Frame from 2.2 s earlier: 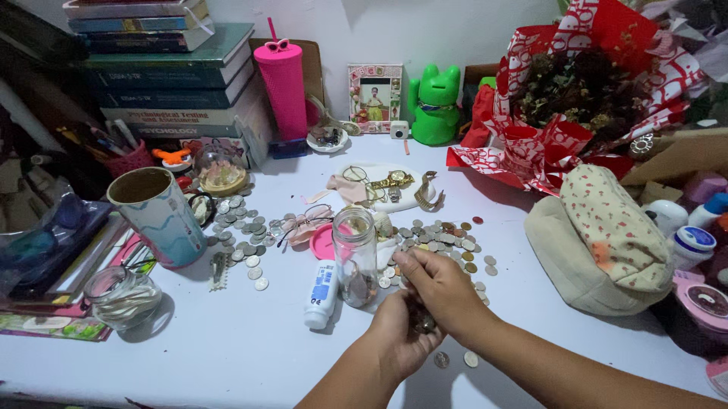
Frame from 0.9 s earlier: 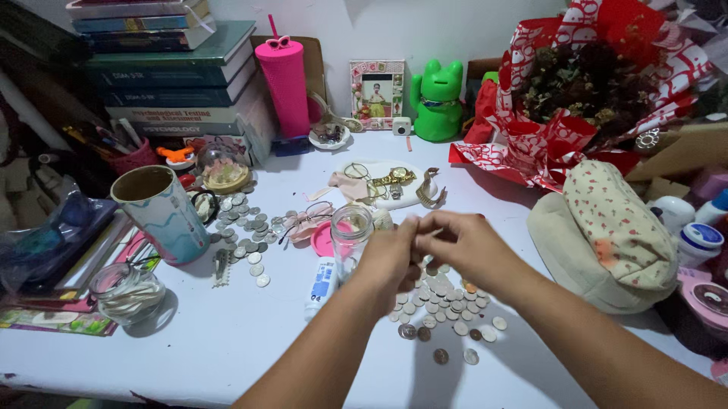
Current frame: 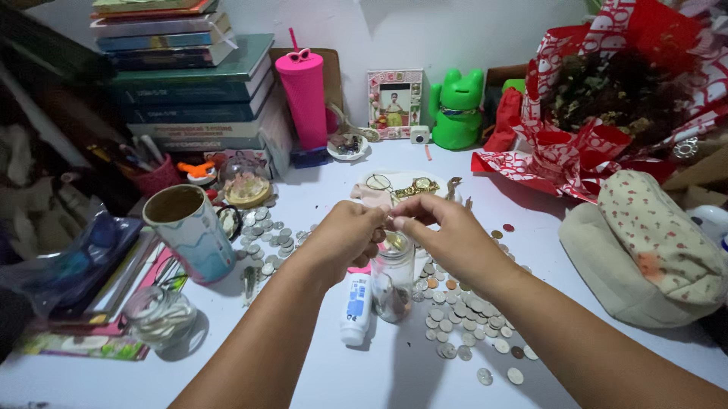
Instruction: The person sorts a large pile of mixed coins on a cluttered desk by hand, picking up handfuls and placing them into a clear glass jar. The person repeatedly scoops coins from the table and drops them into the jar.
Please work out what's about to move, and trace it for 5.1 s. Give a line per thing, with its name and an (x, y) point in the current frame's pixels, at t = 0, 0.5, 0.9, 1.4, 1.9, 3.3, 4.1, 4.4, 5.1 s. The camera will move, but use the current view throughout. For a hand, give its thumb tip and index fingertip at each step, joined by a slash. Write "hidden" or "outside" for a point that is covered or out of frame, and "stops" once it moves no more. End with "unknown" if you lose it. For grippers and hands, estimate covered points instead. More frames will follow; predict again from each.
handful of mixed coins: (379, 233) (379, 225) (368, 223) (374, 230) (385, 234) (389, 234) hidden hidden (394, 239)
left hand: (383, 215)/(389, 230) (389, 206)/(385, 231) (373, 213)/(379, 225) (386, 215)/(373, 234) (389, 219)/(394, 233) (399, 216)/(396, 231) (402, 229)/(400, 243) stops
right hand: (399, 225)/(393, 218) (393, 223)/(396, 222) (386, 216)/(386, 211) (383, 232)/(389, 226) (396, 248)/(395, 242) (406, 233)/(398, 211) (421, 250)/(404, 227) (423, 254)/(406, 225) (415, 246)/(404, 230)

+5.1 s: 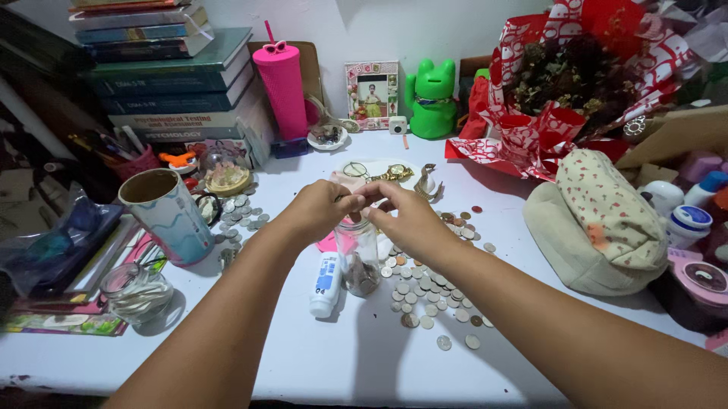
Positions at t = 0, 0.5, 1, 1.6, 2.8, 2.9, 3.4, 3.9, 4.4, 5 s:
handful of mixed coins: (351, 211) hidden hidden hidden hidden hidden hidden hidden (335, 212) (331, 212)
single dark silver coin: hidden hidden hidden hidden (526, 347) (524, 346) (447, 265) (365, 178) (363, 177) hidden
left hand: (361, 201)/(354, 218) (364, 201)/(358, 217) (352, 182)/(338, 194) (349, 175)/(350, 198) (347, 206)/(359, 216) (349, 206)/(360, 217) (354, 206)/(358, 218) (341, 192)/(348, 206) (339, 197)/(352, 181) (349, 197)/(360, 194)
right hand: (366, 213)/(356, 199) (366, 212)/(364, 205) (367, 205)/(362, 197) (366, 188)/(362, 186) (532, 360)/(531, 339) (527, 358)/(523, 340) (460, 253)/(460, 251) (367, 178)/(373, 174) (366, 175)/(366, 179) (355, 200)/(341, 190)

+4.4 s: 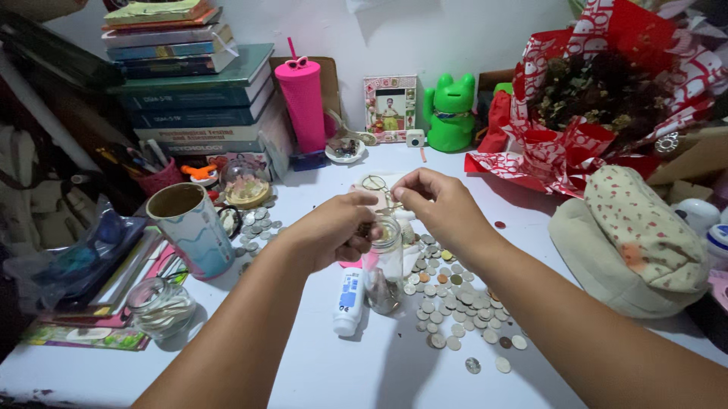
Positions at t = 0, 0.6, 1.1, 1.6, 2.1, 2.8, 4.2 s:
handful of mixed coins: (364, 231) (362, 231) (336, 225) (367, 203) (348, 199) (352, 201) (355, 226)
left hand: (369, 216)/(381, 199) (380, 217)/(390, 214) (336, 200)/(365, 208) (361, 181)/(383, 172) (350, 183)/(371, 170) (358, 188)/(373, 174) (366, 205)/(380, 200)
right hand: (398, 195)/(396, 198) (387, 221)/(372, 210) (391, 220)/(385, 212) (385, 207)/(381, 191) (407, 183)/(408, 188) (388, 188)/(385, 175) (372, 216)/(371, 205)

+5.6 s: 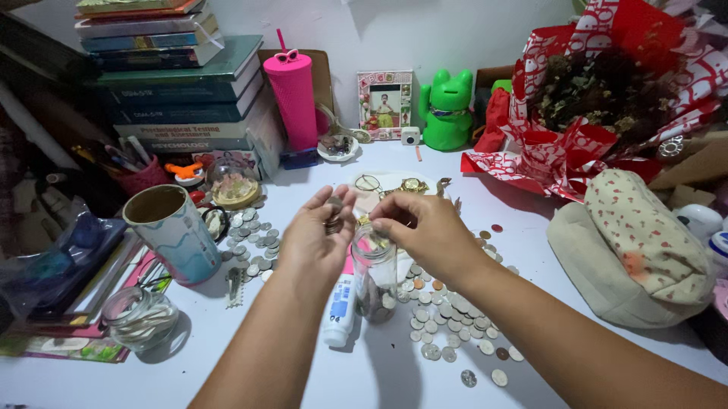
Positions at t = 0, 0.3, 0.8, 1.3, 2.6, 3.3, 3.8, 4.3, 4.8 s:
handful of mixed coins: (333, 216) (327, 238) (350, 239) (324, 234) (348, 237) (333, 247) (357, 246) (344, 250) (328, 244)
left hand: (330, 206)/(331, 188) (331, 222)/(339, 204) (333, 221)/(362, 215) (312, 216)/(343, 203) (350, 235)/(364, 222) (313, 201)/(363, 223) (342, 199)/(383, 224) (340, 216)/(357, 229) (317, 207)/(356, 213)
right hand: (377, 226)/(375, 222) (387, 219)/(378, 215) (370, 235)/(378, 223) (377, 217)/(378, 214) (378, 219)/(374, 213) (378, 215)/(375, 206) (371, 231)/(369, 226) (370, 224)/(375, 223) (345, 251)/(333, 229)

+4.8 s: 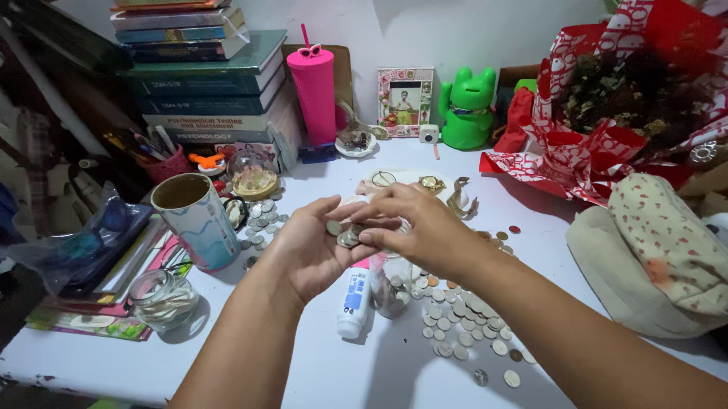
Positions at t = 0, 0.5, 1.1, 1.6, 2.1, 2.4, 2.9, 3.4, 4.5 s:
handful of mixed coins: (345, 234) (337, 236) (347, 243) (354, 237) (345, 219) hidden hidden hidden hidden
left hand: (335, 197)/(373, 204) (319, 200)/(368, 207) (346, 219)/(365, 208) (357, 217)/(377, 195) (343, 203)/(342, 169) (373, 223)/(381, 182) (364, 219)/(378, 182) (398, 225)/(415, 203) (578, 259)/(562, 216)
right hand: (362, 240)/(351, 219) (399, 198)/(397, 195) (389, 209)/(392, 208) (366, 239)/(363, 226) (380, 222)/(374, 203) (376, 235)/(372, 226) (395, 231)/(390, 225) (463, 247)/(460, 237) (654, 160)/(622, 143)

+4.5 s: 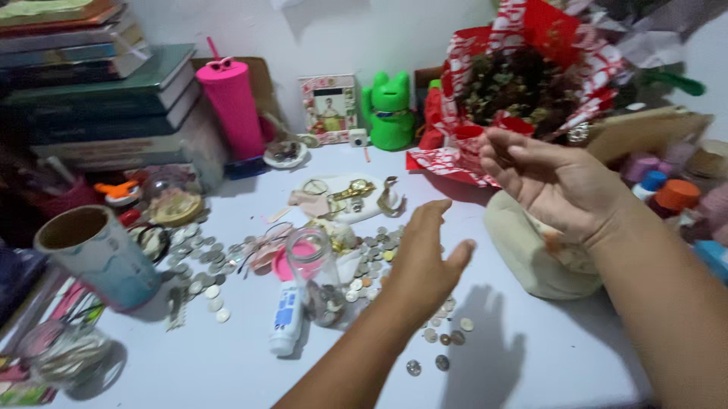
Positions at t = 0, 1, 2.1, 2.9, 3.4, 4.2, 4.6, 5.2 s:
white tube with blue label: (287, 318) (287, 318) (287, 318) (287, 318) (287, 318) (287, 318) (271, 317) (238, 324)
left hand: (467, 242)/(450, 205) (419, 245)/(427, 260) (418, 290)/(420, 316) (254, 328)/(234, 331) (299, 338)/(297, 348) (246, 358)/(242, 325) (285, 331)/(270, 312) (233, 402)/(236, 404)
right hand: (515, 147)/(491, 135) (462, 270)/(452, 270) (444, 264)/(426, 263) (385, 352)/(371, 314) outside outside/(333, 404) outside (261, 398)/(259, 357)

